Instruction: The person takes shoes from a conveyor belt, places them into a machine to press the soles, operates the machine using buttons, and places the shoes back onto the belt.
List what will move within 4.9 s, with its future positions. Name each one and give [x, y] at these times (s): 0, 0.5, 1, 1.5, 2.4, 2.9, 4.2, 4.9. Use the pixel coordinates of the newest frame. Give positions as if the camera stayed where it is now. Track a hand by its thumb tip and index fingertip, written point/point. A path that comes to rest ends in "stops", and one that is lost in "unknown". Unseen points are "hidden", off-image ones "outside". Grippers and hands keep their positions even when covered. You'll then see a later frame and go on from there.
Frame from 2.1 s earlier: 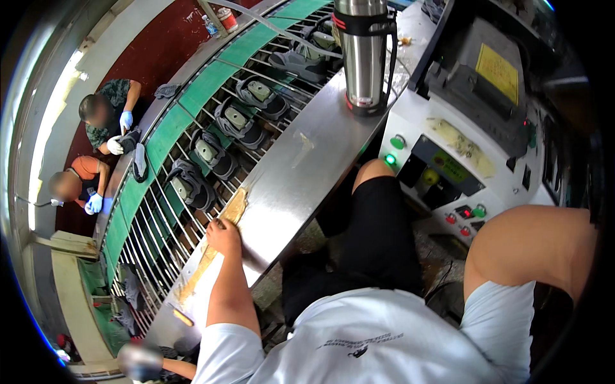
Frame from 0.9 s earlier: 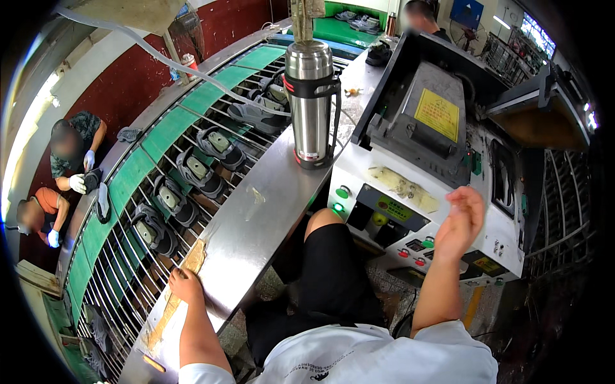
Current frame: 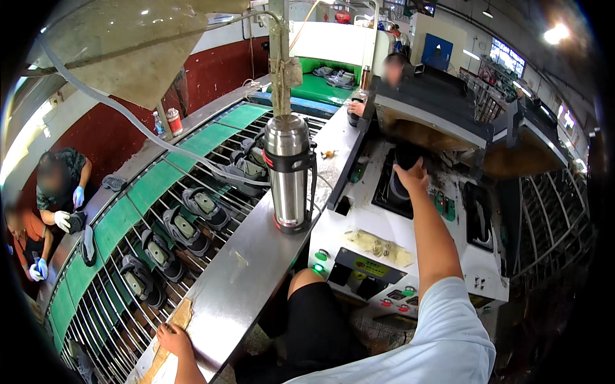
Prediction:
gray sneaker on green last: [406, 163] [426, 160] [361, 245] [194, 341] [166, 361] [127, 301] [136, 296] [136, 296]
left hand: [171, 326]/[164, 325] [173, 327]/[165, 325] [265, 338]/[245, 308] outside/[186, 349] outside/[163, 371] [136, 309]/[123, 307] [167, 365]/[157, 366] [165, 366]/[155, 368]
right hand: [397, 169]/[422, 158] [407, 181]/[441, 176] [360, 274]/[355, 248] [246, 366]/[214, 323] [307, 329]/[305, 324] [380, 341]/[383, 334] [340, 320]/[343, 312] [338, 320]/[342, 311]

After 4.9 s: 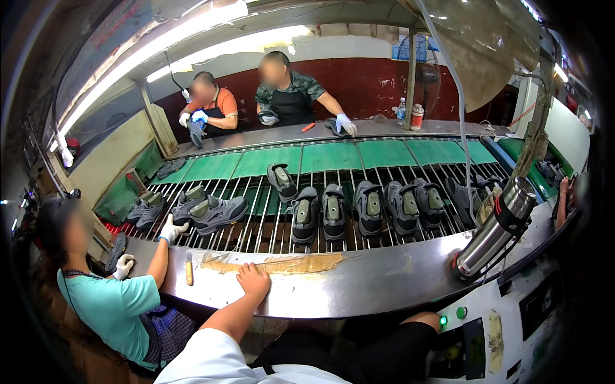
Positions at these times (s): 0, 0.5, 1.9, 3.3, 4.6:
gray sneaker on green last: [282, 181] [286, 165] [463, 365] hidden hidden
left hand: [263, 271]/[252, 264] [293, 199]/[273, 198] [343, 310]/[373, 288] [419, 381]/[417, 377] [283, 291]/[273, 290]
right hand: [402, 367]/[412, 364] [416, 336]/[430, 329] [404, 340]/[431, 308] unknown

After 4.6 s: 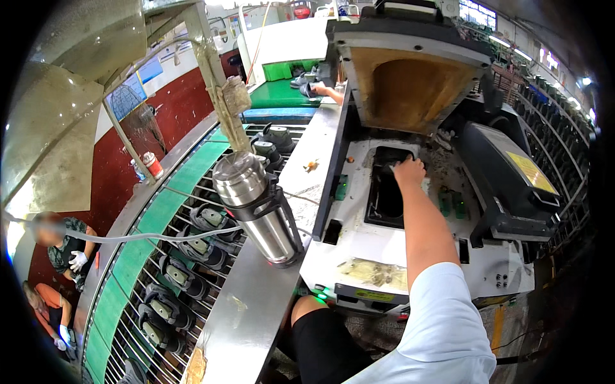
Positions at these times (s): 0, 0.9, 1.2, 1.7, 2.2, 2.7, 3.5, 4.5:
gray sneaker on green last: [135, 372] [135, 372] [135, 372] outside outside [300, 346] [402, 176] [391, 179]
left hand: outside outside outside outside outside [282, 379]/[280, 369] [233, 373]/[234, 370] [293, 313]/[304, 309]
right hand: [403, 164]/[410, 158] [325, 327]/[340, 334] [307, 328]/[331, 339] [311, 330]/[332, 339] [292, 365]/[298, 362] [321, 375]/[324, 334] [396, 161]/[416, 145] [407, 355]/[408, 354]

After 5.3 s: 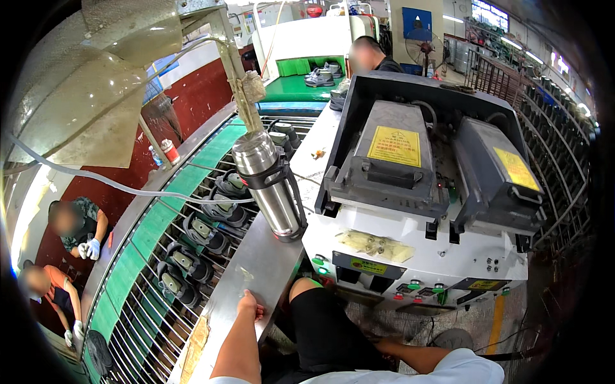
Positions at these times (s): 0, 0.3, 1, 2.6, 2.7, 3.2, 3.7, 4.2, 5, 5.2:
gray sneaker on green last: hidden hidden [498, 185] [516, 188] [524, 202] [471, 259] [247, 358] [164, 319] [165, 308] [163, 305]
left hand: [246, 289]/[262, 309] [246, 288]/[259, 307] [240, 289]/[252, 308] [249, 294]/[259, 310] [252, 296]/[260, 311] [330, 321]/[334, 311] [249, 378]/[247, 359] [160, 314]/[156, 312] [190, 316]/[168, 320] [184, 310]/[164, 316]
right hand: [367, 345]/[378, 354] [366, 346]/[375, 354] [477, 204]/[483, 198] [503, 210]/[526, 204] [508, 220]/[528, 216] [465, 292]/[462, 275] [278, 359]/[270, 349] [327, 341]/[327, 337] [276, 344]/[278, 343] [249, 349]/[250, 348]

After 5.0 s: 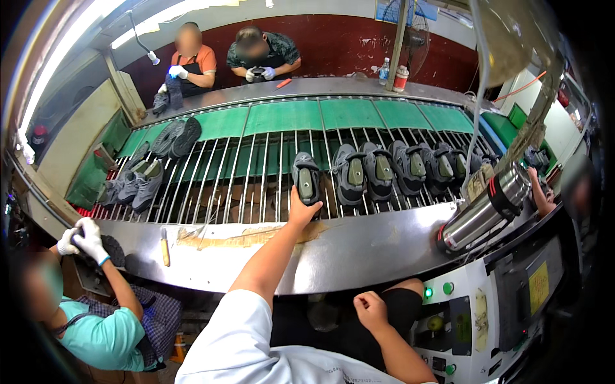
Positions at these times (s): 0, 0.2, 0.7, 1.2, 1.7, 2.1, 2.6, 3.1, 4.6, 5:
gray sneaker on green last: [185, 137] [185, 137] [185, 137] [194, 127] [198, 147] [259, 218] [428, 339] hidden hidden hidden
left hand: [319, 206]/[294, 187] [319, 197]/[295, 181] [249, 177]/[249, 172] [186, 157]/[185, 137] [185, 153]/[181, 146] [224, 246]/[246, 240] [374, 343]/[390, 363] [370, 273]/[368, 273] outside [374, 298]/[372, 299]
right hand: [357, 299]/[358, 300] [334, 279]/[335, 279] [319, 272]/[327, 277] [314, 284]/[320, 287] [310, 274]/[314, 275] [306, 271]/[310, 270] [414, 353]/[393, 320] unknown

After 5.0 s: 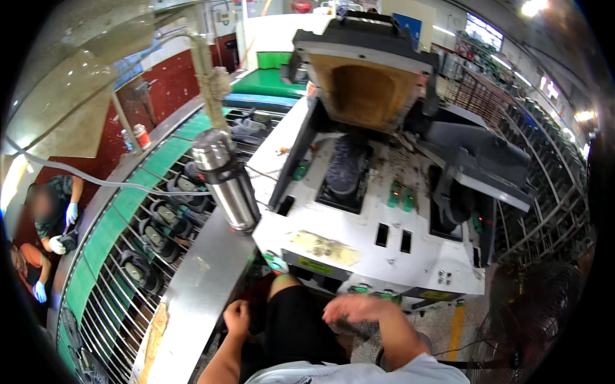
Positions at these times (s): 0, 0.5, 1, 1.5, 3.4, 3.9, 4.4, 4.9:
gray sneaker on green last: [346, 166] [354, 157] [371, 209] [184, 310] [129, 290] stops
left hand: [243, 305]/[245, 306] [192, 330]/[198, 332] [212, 328]/[212, 326] [172, 333]/[178, 310] [169, 327]/[169, 331] stops
right hand: [351, 316]/[332, 305] [341, 164]/[372, 152] [342, 226]/[367, 215] [204, 319]/[202, 308] unknown

